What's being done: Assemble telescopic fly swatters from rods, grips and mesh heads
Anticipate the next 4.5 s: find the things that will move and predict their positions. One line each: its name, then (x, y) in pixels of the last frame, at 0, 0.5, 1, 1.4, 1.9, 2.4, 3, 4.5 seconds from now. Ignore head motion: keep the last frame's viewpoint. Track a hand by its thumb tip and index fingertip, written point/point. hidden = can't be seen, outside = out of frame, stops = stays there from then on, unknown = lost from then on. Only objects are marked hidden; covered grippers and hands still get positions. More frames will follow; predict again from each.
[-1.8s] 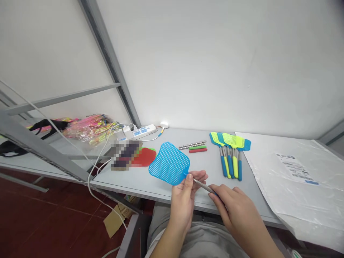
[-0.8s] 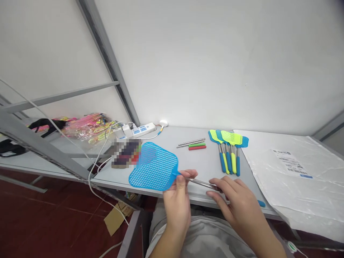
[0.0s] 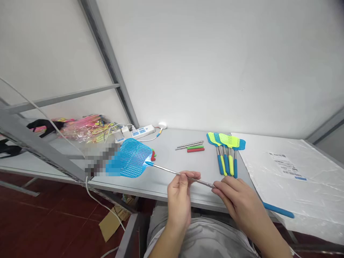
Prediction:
blue telescopic fly swatter: (188, 178) (199, 167) (209, 169) (194, 161) (180, 153) (182, 157) (174, 155) (186, 165)
left hand: (181, 172)/(190, 175) (143, 141)/(150, 147) (174, 155)/(178, 156) (164, 149)/(170, 152) (144, 140)/(151, 140) (167, 149)/(173, 149) (193, 156)/(195, 159) (193, 163)/(194, 164)
right hand: (218, 190)/(213, 188) (251, 190)/(245, 186) (244, 182)/(242, 177) (252, 179)/(250, 179) (258, 180)/(256, 179) (258, 179)/(257, 176) (247, 182)/(245, 176) (245, 185)/(243, 181)

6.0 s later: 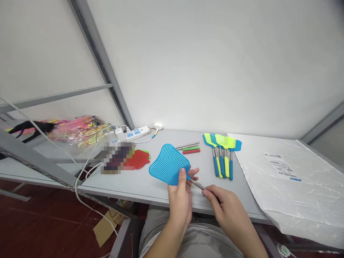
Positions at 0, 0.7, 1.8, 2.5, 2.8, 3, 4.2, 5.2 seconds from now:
blue telescopic fly swatter: (190, 180) (220, 150) (219, 148) (220, 148) (221, 147) (221, 146) (218, 148) (221, 151)
red handle grip: (191, 151) (191, 151) (191, 151) (191, 151) (191, 151) (191, 151) (191, 151) (190, 161)
green handle grip: (191, 148) (191, 148) (191, 148) (191, 148) (191, 148) (191, 148) (191, 148) (181, 132)
left hand: (182, 170)/(185, 167) (220, 134)/(218, 144) (217, 153)/(216, 157) (215, 152)/(217, 153) (215, 151)/(217, 154) (215, 151)/(218, 154) (214, 154)/(218, 157) (182, 161)/(183, 161)
right hand: (205, 190)/(204, 199) (226, 165)/(225, 163) (220, 160)/(219, 158) (220, 159)/(218, 158) (221, 156)/(220, 155) (219, 157)/(218, 154) (220, 156)/(221, 156) (194, 142)/(193, 144)

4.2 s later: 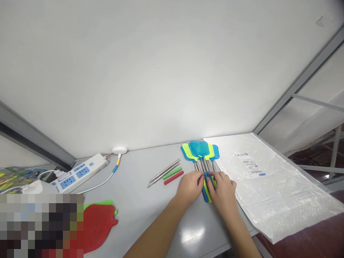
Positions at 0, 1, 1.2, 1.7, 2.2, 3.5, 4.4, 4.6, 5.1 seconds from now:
red handle grip: (174, 178) (177, 194) (163, 207) (156, 208) (157, 205) hidden (160, 227) (161, 222) (179, 221)
telescopic metal rod: (164, 175) (164, 175) (160, 180) (167, 173) (174, 177) (152, 214) (134, 219) (135, 213) (156, 207)
left hand: (203, 177)/(206, 178) (169, 206)/(171, 203) (157, 213)/(158, 209) (154, 215)/(156, 211) (156, 213)/(161, 210) (141, 220)/(149, 209) (110, 212)/(130, 219) (114, 211)/(135, 212) outside/(99, 231)
right hand: (209, 178)/(209, 175) (179, 173)/(177, 174) (161, 178)/(158, 177) (151, 184)/(151, 189) (175, 154)/(173, 154) (150, 221)/(141, 222) (156, 231)/(163, 249) (157, 225)/(163, 240) (173, 226)/(168, 222)

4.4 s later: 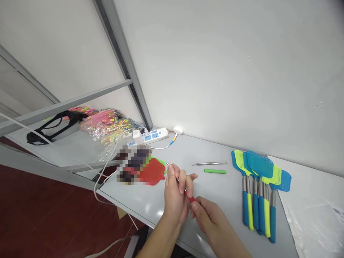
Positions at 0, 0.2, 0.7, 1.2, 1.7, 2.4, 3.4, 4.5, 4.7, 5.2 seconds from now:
red handle grip: (193, 201) (194, 199) (207, 211) (210, 211) (211, 215) (228, 217) (240, 220) (230, 219) (230, 218) (225, 212)
telescopic metal rod: (178, 181) (178, 178) (191, 185) (193, 185) (192, 193) (201, 195) (213, 190) (206, 191) (206, 190) (203, 188)
red mesh swatter head: (152, 172) (152, 172) (155, 172) (169, 178) (170, 177) (173, 172) (181, 159) (178, 161) stops
left hand: (171, 165)/(180, 178) (172, 167)/(183, 176) (147, 187)/(156, 173) (174, 194)/(171, 176) (175, 182)/(165, 166) (173, 166)/(166, 150) (177, 154)/(177, 152) (186, 168)/(188, 167) stops
right hand: (193, 201)/(194, 218) (194, 198)/(193, 212) (205, 209)/(199, 203) (207, 209)/(202, 203) (209, 215)/(206, 207) (223, 219)/(217, 210) (235, 223)/(228, 211) (226, 220)/(221, 209) (226, 218)/(221, 207) (226, 216)/(221, 202)

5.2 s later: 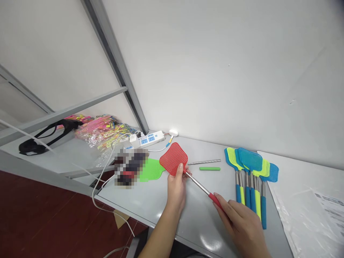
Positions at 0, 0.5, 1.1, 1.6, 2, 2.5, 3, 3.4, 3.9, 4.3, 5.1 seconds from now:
red handle grip: (219, 204) (224, 202) (212, 197) (236, 214) (262, 233) (282, 237) outside outside outside outside (306, 212)
telescopic metal rod: (198, 184) (202, 182) (195, 182) (199, 191) (195, 183) (200, 182) (227, 186) (221, 180) (216, 173) (211, 167) (204, 161)
red mesh swatter head: (174, 159) (176, 159) (169, 159) (175, 171) (156, 155) (148, 148) (157, 139) (140, 131) (140, 133) (138, 119) (135, 123)
left hand: (182, 165)/(185, 165) (187, 166)/(192, 168) (184, 170)/(187, 170) (189, 182)/(195, 185) (169, 165)/(177, 167) (167, 157)/(171, 161) (199, 166)/(207, 170) (179, 154)/(185, 157) (197, 157)/(206, 159) (185, 143)/(190, 150) (209, 155)/(205, 171)
right hand: (219, 207)/(215, 195) (217, 203)/(212, 197) (208, 196)/(206, 204) (204, 198)/(201, 201) (213, 201)/(206, 190) (228, 204)/(218, 199) (247, 204)/(241, 201) (256, 207)/(260, 213) (264, 199)/(262, 196) (266, 202)/(269, 207) (290, 209)/(293, 211)

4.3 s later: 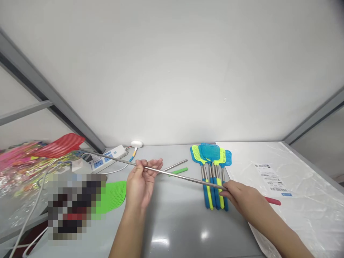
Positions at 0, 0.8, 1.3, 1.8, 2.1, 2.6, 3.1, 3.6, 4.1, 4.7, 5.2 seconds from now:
red handle grip: (271, 201) (248, 187) (243, 189) (245, 191) (228, 193) (198, 202) (213, 185) (214, 176) (210, 176) (205, 180) (200, 185)
telescopic metal rod: (172, 175) (165, 172) (174, 172) (180, 182) (185, 182) (188, 189) (205, 170) (207, 166) (209, 167) (207, 170) (207, 170)
red mesh swatter head: (61, 146) (54, 154) (85, 149) (92, 169) (122, 166) (162, 161) (196, 148) (200, 150) (205, 149) (204, 151) (204, 151)
green handle grip: (178, 171) (178, 171) (178, 171) (178, 171) (178, 171) (178, 171) (178, 171) (178, 171) (178, 171) (179, 170) (161, 193)
left hand: (141, 158)/(149, 164) (168, 164)/(167, 182) (150, 167)/(156, 179) (95, 171)/(111, 166) (130, 169)/(135, 166) (171, 168)/(181, 172) (202, 150)/(200, 154) (203, 161)/(203, 159) (206, 167)/(211, 162) (175, 175)/(178, 171) (157, 200)/(159, 197)
right hand: (223, 190)/(227, 194) (239, 189)/(242, 190) (238, 193)/(237, 191) (244, 196)/(241, 190) (226, 195)/(223, 189) (196, 198)/(194, 209) (210, 185)/(209, 186) (212, 177)/(212, 181) (210, 177)/(209, 179) (201, 178)/(202, 182) (177, 169)/(173, 169)

